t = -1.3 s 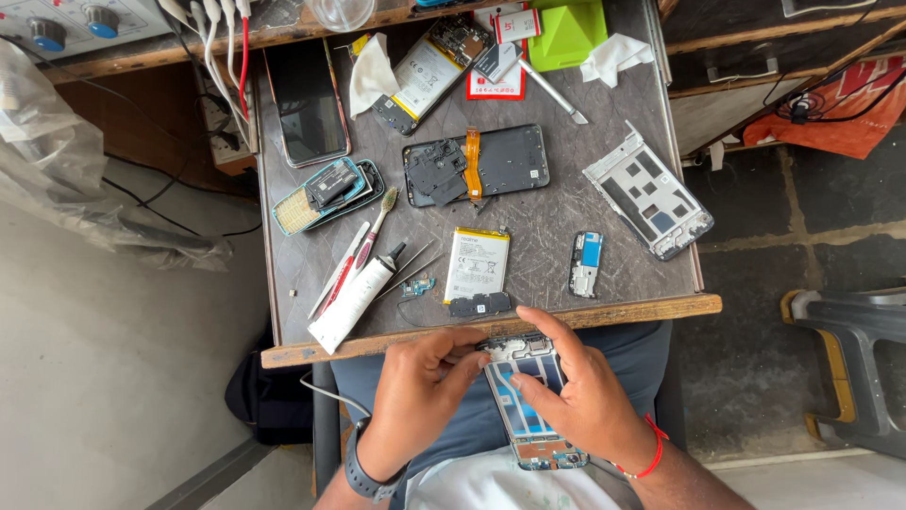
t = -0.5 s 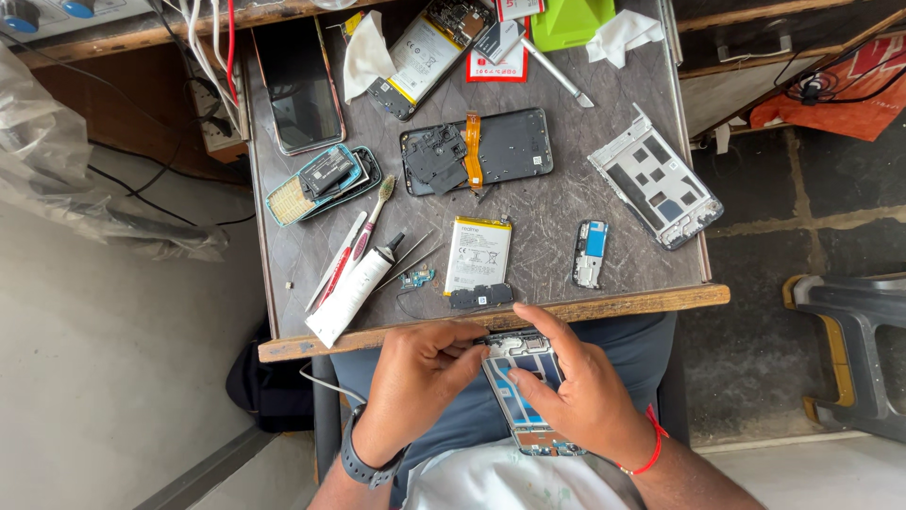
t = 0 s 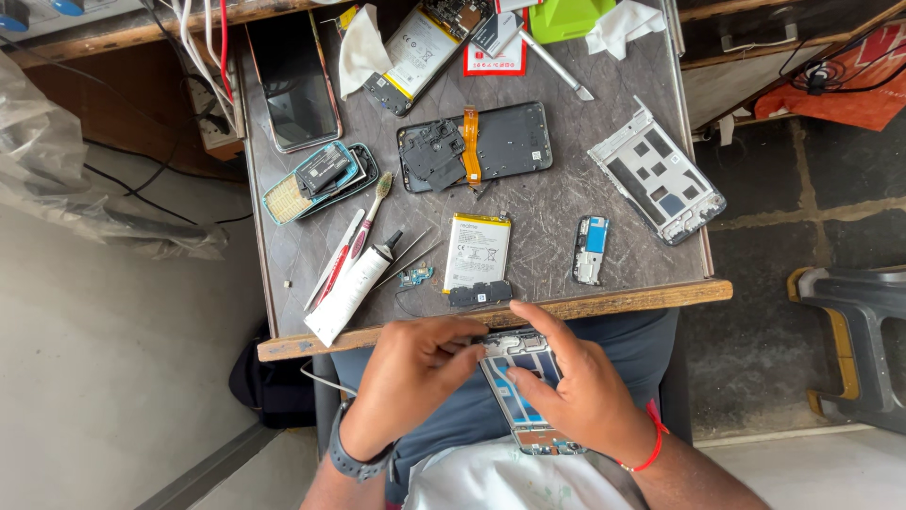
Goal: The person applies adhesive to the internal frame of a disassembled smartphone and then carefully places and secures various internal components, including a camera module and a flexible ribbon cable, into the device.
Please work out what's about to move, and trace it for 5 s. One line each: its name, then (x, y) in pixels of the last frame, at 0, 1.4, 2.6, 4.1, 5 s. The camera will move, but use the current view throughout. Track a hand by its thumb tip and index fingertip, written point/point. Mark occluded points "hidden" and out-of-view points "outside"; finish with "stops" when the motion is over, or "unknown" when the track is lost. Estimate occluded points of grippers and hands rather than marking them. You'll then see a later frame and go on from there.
open smartphone chassis with blue strips: (528, 392) (533, 399) (530, 394) (622, 355) (602, 363)
left hand: (475, 352)/(478, 330) (463, 385)/(476, 354) (458, 389)/(483, 352) (464, 302)/(460, 282) (396, 270)/(395, 258)
right hand: (513, 379)/(515, 306) (511, 383)/(507, 307) (513, 379)/(515, 305) (620, 322)/(651, 256) (598, 331)/(616, 265)

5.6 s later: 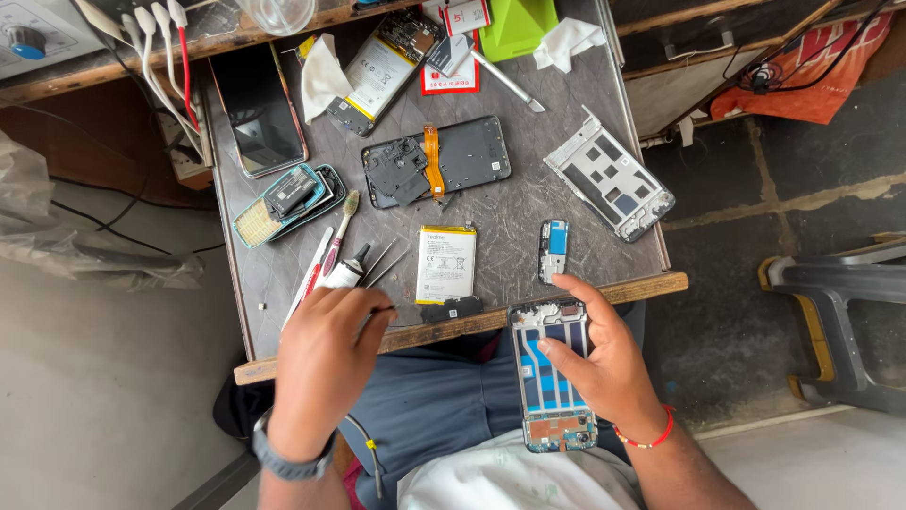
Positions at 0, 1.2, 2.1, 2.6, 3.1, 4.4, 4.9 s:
open smartphone chassis with blue strips: (555, 374) (517, 405) (514, 427) (519, 417) (518, 414) (524, 416) (522, 394)
small blue circuit board: hidden (503, 350) (507, 380) (508, 366) (505, 362) (514, 360) (509, 333)
left hand: (387, 314)/(383, 305) (487, 360)/(484, 337) (493, 381)/(486, 374) (499, 398)/(477, 355) (484, 382)/(473, 391) (494, 407)/(495, 397) (490, 419)/(497, 392)
right hand: (543, 347)/(550, 280) (514, 377)/(508, 325) (519, 379)/(517, 370) (526, 364)/(527, 356) (523, 364)/(516, 348) (514, 371)/(519, 354) (531, 388)/(535, 324)

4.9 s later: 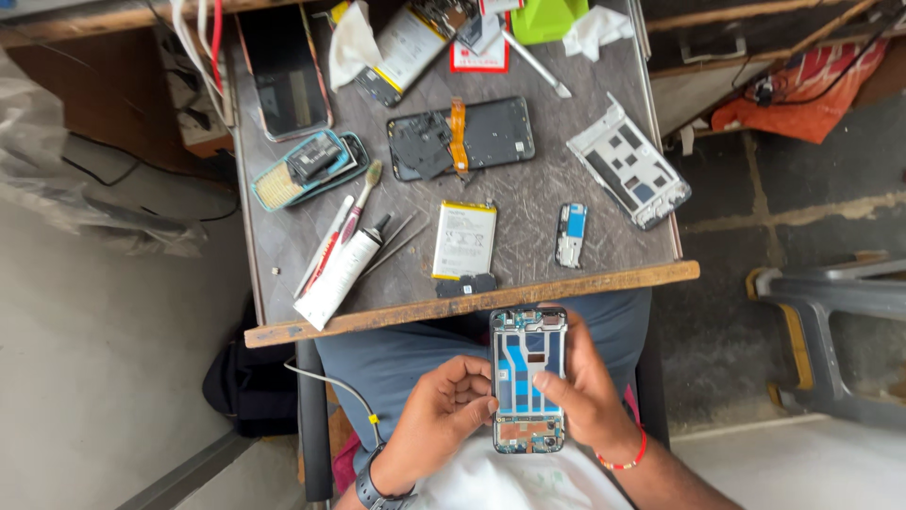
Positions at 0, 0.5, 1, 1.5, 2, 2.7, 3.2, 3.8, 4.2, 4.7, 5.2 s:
open smartphone chassis with blue strips: (529, 378) (548, 353) (555, 346) (525, 348) (534, 365) (556, 345) (539, 347) (535, 346) (522, 366) (516, 363) (511, 366)
small blue circuit board: (518, 319) (542, 284) (552, 276) (517, 275) (515, 290) (548, 268) (529, 271) (520, 275) (496, 299) (490, 298) (491, 306)
orange flex ribbon cable: (459, 137) (459, 137) (466, 137) (510, 316) (493, 332) (521, 343) (530, 334) (522, 348) (508, 371) (492, 375) (498, 379)
left hand: (496, 402)/(504, 376) (441, 112)/(446, 86) (456, 95)/(457, 84) (484, 304)/(477, 304) (457, 327)/(462, 306) (482, 364)/(472, 348) (501, 364)/(486, 356) (529, 402)/(512, 379) (494, 352)/(485, 325) (474, 338)/(473, 334) (486, 346)/(478, 338)
right hand: (540, 373)/(545, 311) (551, 341)/(550, 292) (558, 333)/(572, 276) (531, 339)/(522, 336) (535, 348)/(528, 357) (568, 327)/(556, 332) (542, 344)/(533, 326) (532, 344)/(533, 342) (518, 368)/(521, 367) (512, 358)/(515, 301) (511, 356)/(536, 279)

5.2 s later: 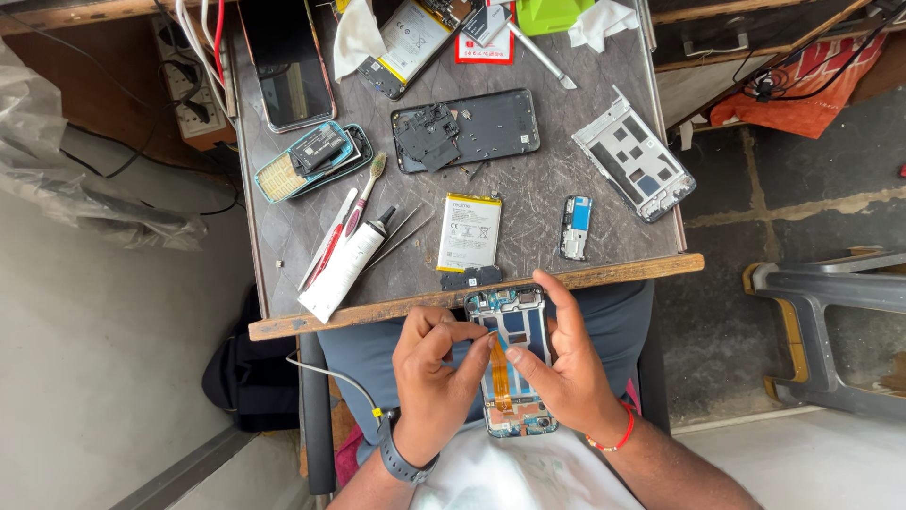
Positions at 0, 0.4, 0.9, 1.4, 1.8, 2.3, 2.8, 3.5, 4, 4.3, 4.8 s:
open smartphone chassis with blue strips: (512, 361) (507, 368) (512, 384) (518, 385) (518, 390) (521, 391) (531, 382) (527, 373) (521, 370) (512, 375) (517, 379)
small blue circuit board: (493, 302) (490, 311) (505, 339) (511, 344) (512, 350) (515, 358) (537, 334) (529, 324) (518, 328) (504, 333) (505, 335)
orange flex ribbon cable: (500, 374) (493, 373) (500, 397) (514, 402) (516, 411) (517, 422) (525, 391) (522, 379) (508, 384) (498, 397) (504, 404)
black speaker module cover: (471, 278) (471, 278) (471, 278) (471, 278) (471, 278) (471, 278) (471, 278) (475, 316) (478, 349) (503, 352) (532, 370)
left hand: (489, 341)/(480, 333) (481, 337)/(452, 304) (496, 358)/(492, 334) (502, 364)/(502, 344) (497, 360)/(496, 345) (497, 367)/(492, 364) (463, 338)/(448, 313) (447, 276)/(451, 273) (452, 352)/(454, 351) (489, 374)/(514, 346) (501, 383)/(511, 365)
right hand: (512, 351)/(537, 274) (511, 359)/(534, 290) (509, 354)/(521, 328) (511, 355)/(530, 347) (511, 359)/(528, 356) (512, 363)/(539, 370) (537, 347)/(545, 331) (539, 345)/(536, 332) (524, 349)/(525, 339) (515, 366)/(510, 343) (522, 362)/(517, 345)

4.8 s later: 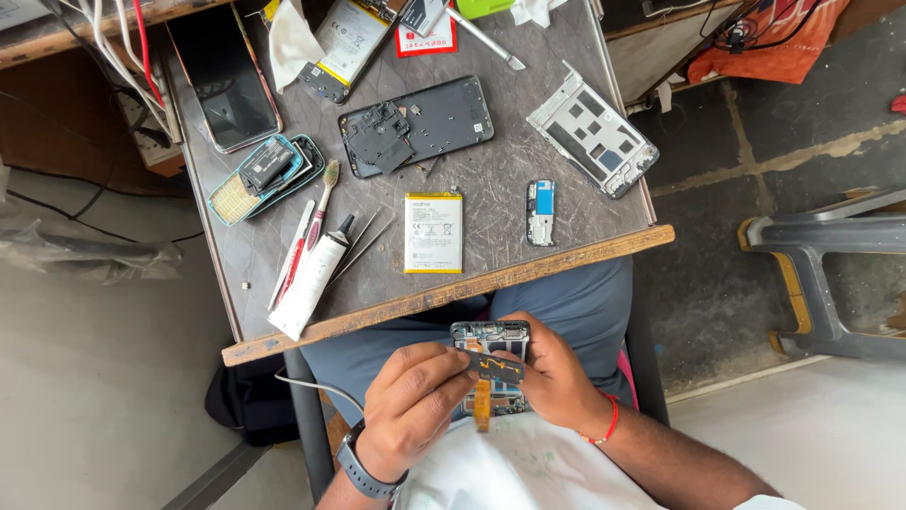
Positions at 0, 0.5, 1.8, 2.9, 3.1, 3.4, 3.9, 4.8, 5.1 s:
open smartphone chassis with blue strips: (494, 374) (488, 373) (490, 377) (484, 388) (485, 388) (481, 388) (481, 383) (480, 366) (483, 370)
orange flex ribbon cable: (483, 401) (474, 393) (487, 401) (479, 415) (471, 421) (471, 418) (475, 417) (474, 377) (477, 369)
black speaker module cover: (495, 368) (472, 342) (490, 345) (480, 366) (480, 365) (474, 367) (472, 361) (470, 319) (470, 308)
left hand: (465, 384)/(470, 367) (450, 360)/(461, 341) (459, 364)/(456, 356) (468, 369)/(454, 364) (479, 370)/(462, 357) (473, 371)/(458, 363) (478, 368)/(458, 360) (449, 341)/(449, 314) (436, 332)/(450, 320)
right hand: (497, 356)/(492, 339) (494, 364)/(484, 335) (521, 343)/(506, 360) (503, 364)/(490, 371) (498, 368)/(490, 372) (510, 367)/(486, 365) (501, 359)/(491, 351) (494, 326)/(482, 317) (495, 310)/(478, 298)

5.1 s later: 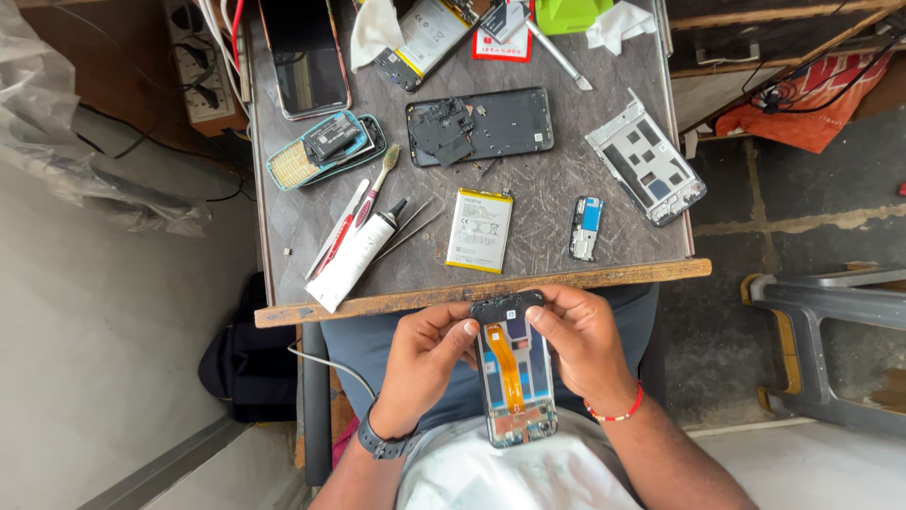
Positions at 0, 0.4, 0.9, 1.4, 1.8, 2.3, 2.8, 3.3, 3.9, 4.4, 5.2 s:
open smartphone chassis with blue strips: (514, 370) (514, 368) (517, 380) (515, 377) (508, 389) (509, 375) (507, 408) (508, 405) (509, 399) (507, 401) (506, 406)
orange flex ribbon cable: (508, 368) (502, 395) (490, 411) (497, 404) (487, 414) (494, 412) (477, 416) (481, 411) (484, 411) (484, 413) (485, 425)
black speaker module cover: (507, 307) (521, 340) (513, 348) (504, 356) (496, 362) (495, 355) (495, 349) (502, 348) (496, 354) stops
left hand: (472, 326)/(485, 316) (485, 349)/(483, 340) (506, 387)/(493, 366) (503, 382)/(488, 365) (475, 363)/(470, 350) (494, 370)/(476, 351) (482, 353)/(463, 329) (493, 359)/(489, 325) (495, 366)/(478, 332) (493, 373)/(490, 339) (498, 379)/(492, 344)
right hand: (535, 313)/(518, 299) (541, 343)/(528, 335) (539, 394)/(518, 367) (531, 384)/(515, 361) (536, 380)/(517, 355) (542, 380)/(535, 369) (532, 386)/(520, 347) (525, 375)/(513, 344) (527, 366)/(521, 334) (527, 370)/(512, 331) (521, 375)/(508, 340)

